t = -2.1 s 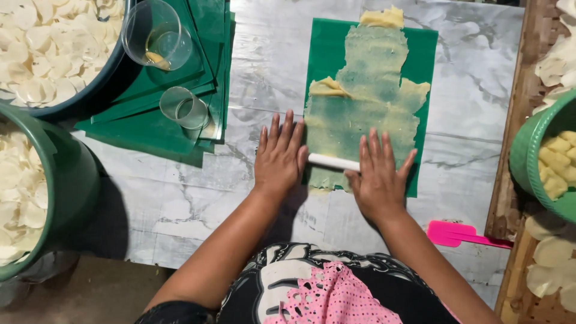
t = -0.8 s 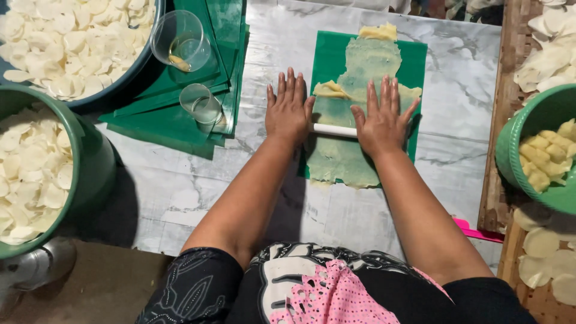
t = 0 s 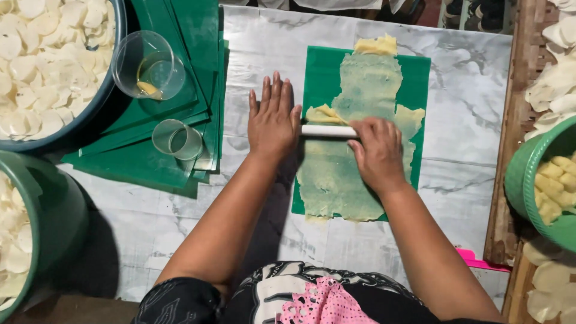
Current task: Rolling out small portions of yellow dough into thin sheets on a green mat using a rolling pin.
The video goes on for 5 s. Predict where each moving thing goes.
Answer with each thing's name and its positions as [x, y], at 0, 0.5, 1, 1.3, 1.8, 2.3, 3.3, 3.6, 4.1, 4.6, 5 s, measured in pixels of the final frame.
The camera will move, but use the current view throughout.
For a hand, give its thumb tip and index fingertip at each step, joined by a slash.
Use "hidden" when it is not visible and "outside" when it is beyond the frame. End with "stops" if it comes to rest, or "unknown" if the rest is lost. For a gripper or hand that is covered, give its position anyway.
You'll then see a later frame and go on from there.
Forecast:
white rolling pin: [329, 131] [332, 112] [330, 128] [330, 108] [333, 131] [335, 131] [325, 163] stops
lump of yellow dough: hidden hidden hidden hidden hidden hidden hidden [559, 134] [569, 145] outside outside
left hand: [302, 107]/[287, 82] [302, 85]/[294, 57] [297, 111]/[290, 82] [301, 71]/[287, 42] [297, 120]/[286, 96] [301, 111]/[286, 87] [280, 161]/[276, 137] stops
right hand: [347, 144]/[352, 124] [344, 123]/[365, 89] [342, 140]/[366, 107] [344, 90]/[371, 62] [337, 148]/[364, 114] [340, 136]/[364, 107] [563, 132]/outside [574, 132]/outside [564, 147]/[572, 141] outside outside

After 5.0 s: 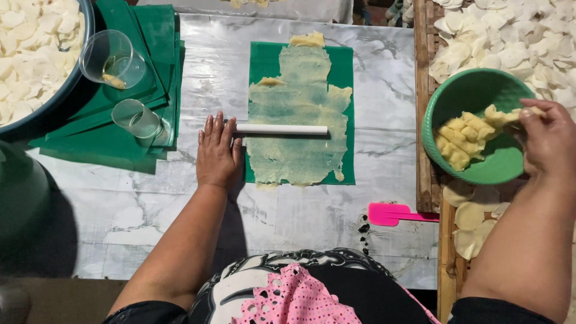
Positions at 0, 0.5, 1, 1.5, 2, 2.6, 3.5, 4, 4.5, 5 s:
white rolling pin: [277, 130] [277, 130] [277, 130] [277, 130] [277, 130] [277, 130] [281, 104] [278, 101] [271, 96] [273, 105]
lump of yellow dough: [508, 115] [483, 113] [497, 121] [520, 121] [547, 94] [256, 94] [246, 58] stops
left hand: [238, 141]/[234, 118] [237, 141]/[232, 119] [238, 141]/[233, 118] [239, 142]/[235, 119] [247, 143]/[240, 120] [249, 152]/[243, 130] [257, 113]/[254, 101] [246, 112]/[251, 100] [251, 90]/[239, 71] [249, 102]/[245, 82]
right hand: [523, 109]/[525, 103] [464, 110]/[488, 114] [482, 118]/[494, 119] [530, 113]/[536, 110] [564, 99]/[568, 71] [290, 101]/[289, 89] [323, 120]/[318, 102] [304, 109]/[313, 81] [294, 91]/[310, 66] [296, 115]/[310, 88]

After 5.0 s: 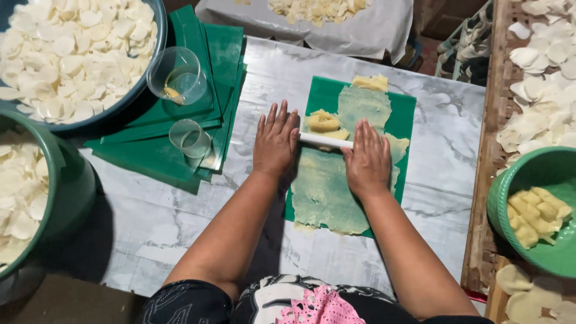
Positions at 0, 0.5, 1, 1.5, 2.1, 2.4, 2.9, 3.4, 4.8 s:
white rolling pin: [328, 141] [335, 142] [340, 130] [332, 150] [337, 123] [336, 125] [341, 112] [339, 111] [336, 115]
left hand: [298, 130]/[296, 110] [312, 138]/[308, 116] [317, 104]/[307, 85] [308, 148]/[301, 125] [312, 92]/[301, 72] [312, 95]/[299, 74] [312, 86]/[305, 61] [307, 94]/[300, 71] [312, 97]/[304, 74]
right hand: [342, 147]/[359, 124] [355, 139]/[371, 120] [358, 107]/[375, 87] [351, 149]/[365, 128] [350, 94]/[370, 71] [350, 98]/[369, 74] [356, 127]/[362, 104] [347, 126]/[363, 98] [350, 118]/[369, 95]

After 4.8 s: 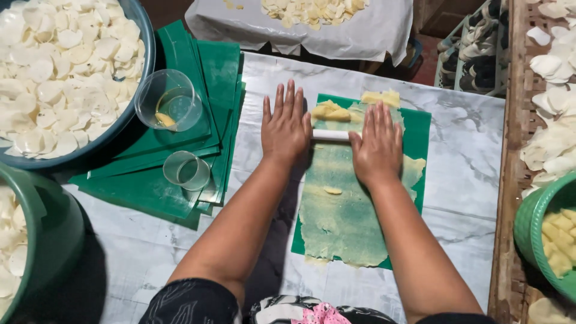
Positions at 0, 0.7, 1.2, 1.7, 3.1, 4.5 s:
white rolling pin: [334, 135] [338, 126] [338, 118] [341, 111] [337, 98] [330, 143]
left hand: [310, 113]/[301, 89] [309, 102]/[299, 80] [304, 92]/[300, 66] [309, 91]/[302, 64] [312, 63]/[301, 37] [302, 120]/[293, 97]
right hand: [350, 134]/[370, 108] [362, 136]/[358, 121] [349, 124]/[363, 96] [371, 122]/[364, 101] [347, 78]/[374, 54] [349, 139]/[370, 115]

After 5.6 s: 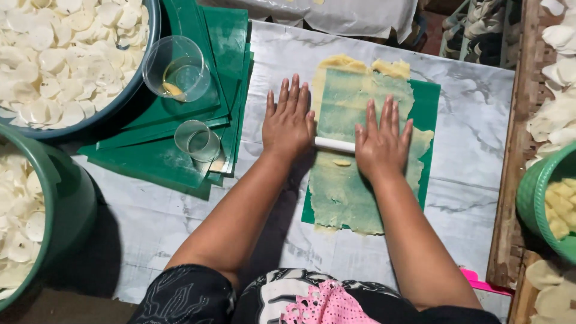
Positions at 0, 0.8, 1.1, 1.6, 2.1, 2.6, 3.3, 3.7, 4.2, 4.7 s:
white rolling pin: [337, 145] [338, 139] [337, 164] [335, 186] [330, 170] [328, 178] [323, 187] [318, 217] [331, 176] [337, 150]
left hand: [314, 112]/[306, 85] [317, 105]/[306, 79] [307, 155]/[301, 130] [307, 165]/[302, 137] [305, 141]/[298, 114] [301, 147]/[296, 118] [296, 163]/[289, 136] [277, 214]/[286, 202] [305, 163]/[297, 138] [299, 107]/[293, 83]
right hand: [356, 125]/[370, 102] [352, 121]/[373, 94] [349, 175]/[363, 151] [349, 190]/[366, 164] [347, 157]/[361, 133] [347, 161]/[362, 138] [341, 180]/[356, 155] [349, 230]/[342, 214] [337, 190]/[360, 161] [352, 137]/[373, 110]

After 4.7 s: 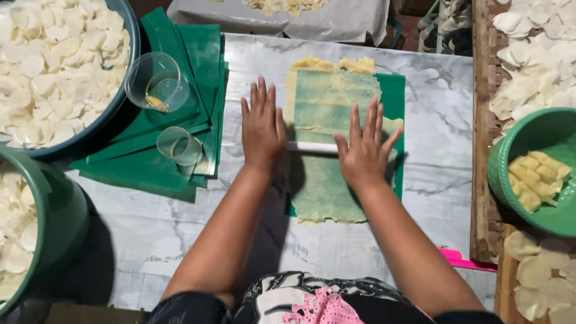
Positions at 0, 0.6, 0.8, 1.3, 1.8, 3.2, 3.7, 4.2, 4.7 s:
white rolling pin: [322, 148] [330, 110] [334, 116] [339, 84] [344, 77] [350, 64] [349, 61] [346, 65] [336, 69]
small strip of yellow dough: [357, 65] [357, 65] [357, 65] [364, 63] [370, 61] [388, 55] [465, 65] [306, 177] [306, 179]
left hand: [281, 109]/[273, 86] [300, 72]/[289, 46] [300, 113]/[290, 90] [309, 38]/[297, 12] [321, 60]/[309, 30] [314, 30]/outside [318, 24]/outside [305, 71]/[315, 46] [294, 75]/[299, 68]
right hand: [336, 135]/[355, 106] [341, 82]/[362, 54] [341, 122]/[369, 96] [356, 46]/[378, 22] [375, 60]/[379, 48] [393, 36]/[383, 41] [522, 42]/[484, 57] [304, 173]/[315, 167] [374, 108]/[361, 62]

